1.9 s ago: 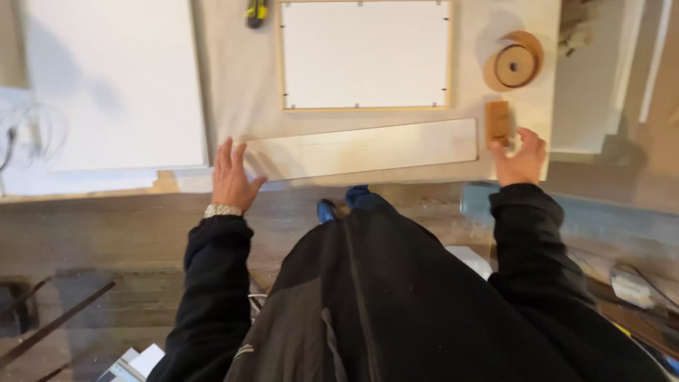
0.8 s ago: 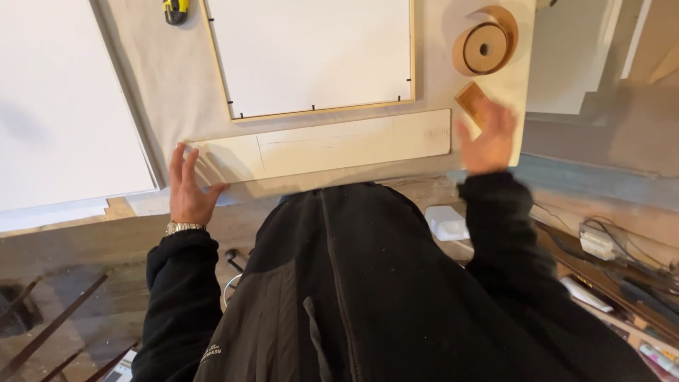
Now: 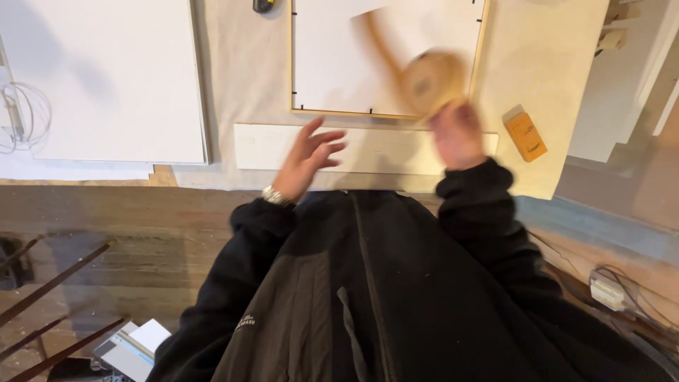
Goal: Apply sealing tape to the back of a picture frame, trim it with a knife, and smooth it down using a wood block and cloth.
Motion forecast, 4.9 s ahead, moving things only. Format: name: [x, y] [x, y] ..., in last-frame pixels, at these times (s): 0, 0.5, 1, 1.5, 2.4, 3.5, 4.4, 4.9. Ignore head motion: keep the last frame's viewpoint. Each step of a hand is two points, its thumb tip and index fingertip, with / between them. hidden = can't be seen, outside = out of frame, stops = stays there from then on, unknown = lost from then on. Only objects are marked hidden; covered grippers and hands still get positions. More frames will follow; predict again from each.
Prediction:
roll of brown paper tape: [433, 83] [343, 162] [366, 135] [365, 98] [376, 95] [505, 112] [499, 114] [505, 106]
left hand: [326, 145]/[322, 120] [325, 134]/[330, 134] [325, 112]/[328, 109] [286, 102]/[288, 90] [290, 110]/[285, 96] [299, 108]/[296, 94] [290, 102]/[287, 92] [293, 101]/[292, 90]
right hand: [451, 106]/[445, 78] [341, 182]/[350, 159] [360, 144]/[368, 119] [362, 116]/[370, 90] [374, 113]/[382, 87] [498, 125]/[507, 103] [495, 128]/[501, 104] [503, 121]/[510, 93]

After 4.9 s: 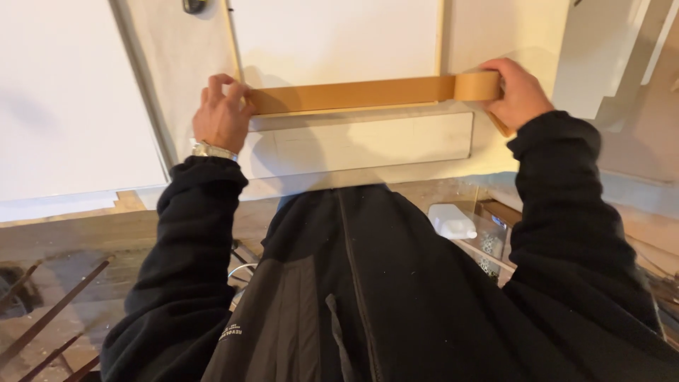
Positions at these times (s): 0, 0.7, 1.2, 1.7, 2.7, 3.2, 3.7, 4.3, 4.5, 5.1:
yellow and black utility knife: [194, 4] [194, 4] [331, 50] [352, 140] [432, 209] [423, 187] [437, 128] [429, 104] [431, 100] [433, 113]
left hand: [250, 106]/[246, 95] [255, 104]/[247, 92] [252, 101]/[245, 87] [240, 102]/[231, 87] [393, 92]/[413, 79] [389, 93]/[413, 80] [388, 92]/[412, 80] [389, 91]/[410, 80] [390, 91]/[412, 79] [392, 85]/[412, 76]
right hand: [479, 100]/[484, 69] outside [334, 88]/[345, 31] [356, 149]/[369, 139] [432, 196]/[432, 191] [418, 206]/[420, 188] [421, 143]/[441, 133] [412, 126]/[428, 106] [411, 121]/[428, 102] [411, 136]/[427, 117]

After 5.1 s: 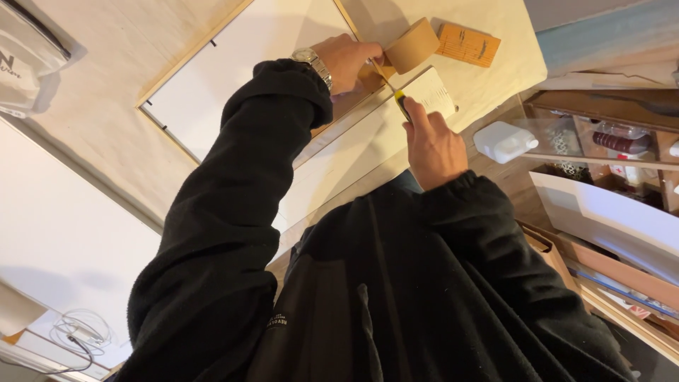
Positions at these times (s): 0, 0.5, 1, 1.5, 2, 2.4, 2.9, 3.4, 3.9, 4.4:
roll of brown paper tape: [413, 46] [413, 46] [413, 46] [428, 54] [293, 151] [262, 167] [258, 169] [271, 163] [437, 46] [453, 33]
yellow and black utility knife: [404, 105] [514, 9] [471, 26] stops
strip of brown paper tape: hidden [336, 112] [266, 57] hidden hidden hidden hidden hidden hidden hidden
left hand: [360, 85]/[376, 62] [363, 90]/[378, 66] [217, 23]/[225, 17] [99, 121]/[76, 113] [318, 185]/[290, 167] [297, 195]/[261, 176] [295, 194]/[257, 176] [293, 191]/[259, 173] stops
right hand: [404, 126]/[408, 100] [508, 33]/[526, 8] [455, 57]/[434, 13] [437, 67]/[439, 27] [310, 157]/[306, 123] [281, 167]/[271, 141] [280, 171]/[265, 143] [291, 163]/[276, 140] [452, 59]/[447, 22] [460, 43]/[457, 9]

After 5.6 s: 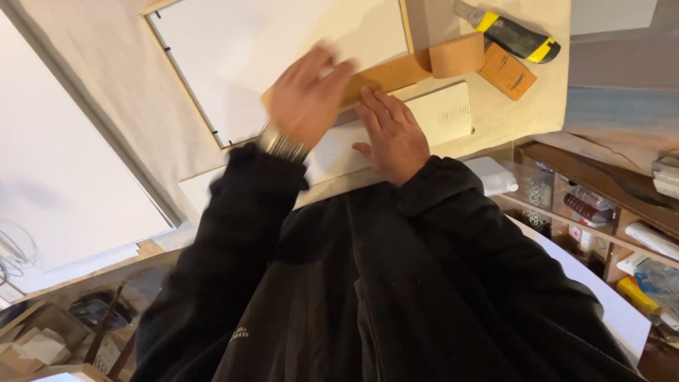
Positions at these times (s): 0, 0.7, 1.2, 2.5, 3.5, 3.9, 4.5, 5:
roll of brown paper tape: [457, 55] [457, 55] [457, 55] [457, 55] [457, 55] [457, 55] outside [506, 7]
yellow and black utility knife: [512, 34] [512, 30] [555, 97] [420, 97] [540, 29] [540, 44] stops
strip of brown paper tape: hidden hidden hidden hidden [353, 109] [298, 76] [190, 11] [190, 11]
left hand: [347, 72]/[347, 64] [402, 66]/[414, 61] [384, 76]/[409, 59] [387, 81]/[406, 67] [402, 68]/[393, 69] outside [199, 73]/[182, 55] [184, 82]/[159, 48]
right hand: [360, 148]/[360, 103] [520, 52]/[532, 21] [543, 117]/[541, 106] [412, 126]/[418, 90] [527, 61]/[548, 20] [470, 82]/[478, 23] [503, 13]/outside [496, 56]/[540, 23]

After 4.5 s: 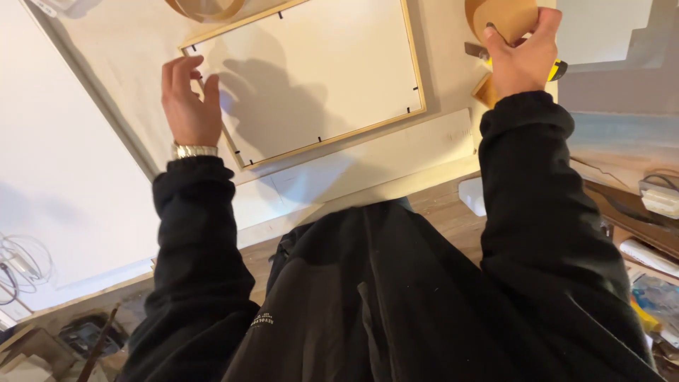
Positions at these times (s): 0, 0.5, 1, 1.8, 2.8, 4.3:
strip of brown paper tape: [212, 17] [212, 17] [267, 92] [357, 206] [342, 185] [383, 222]
left hand: [214, 78]/[201, 61] [200, 85]/[181, 52] [278, 95]/[270, 91] [331, 161]/[328, 159] [234, 159]/[231, 163] [333, 242]/[329, 253]
right hand: [494, 40]/[530, 14] [488, 75]/[526, 47] [303, 160]/[324, 101] [345, 169]/[336, 174] [399, 188]/[388, 194] [376, 216]/[369, 206]

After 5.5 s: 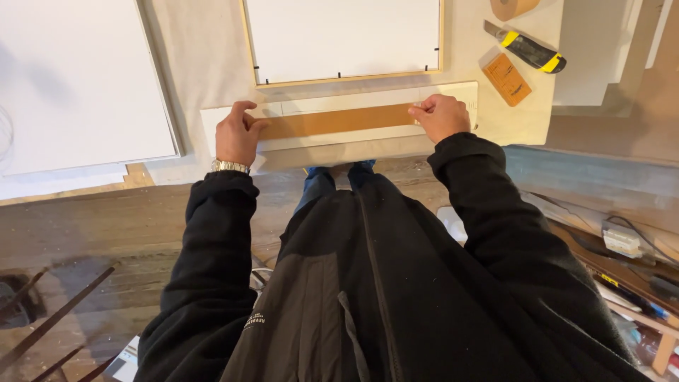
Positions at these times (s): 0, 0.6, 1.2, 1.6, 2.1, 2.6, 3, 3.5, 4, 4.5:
strip of brown paper tape: [337, 121] [343, 119] [341, 122] [341, 117] [337, 105] stops
left hand: [266, 123]/[252, 109] [266, 123]/[256, 110] [260, 135]/[258, 132] [260, 133]/[257, 127] [261, 132]/[254, 124] [256, 132]/[250, 125] [253, 134]/[248, 129] [247, 135]/[242, 129] stops
right hand: [410, 112]/[422, 112] [419, 102]/[430, 113] [422, 111]/[433, 114] [433, 93]/[453, 93] unknown

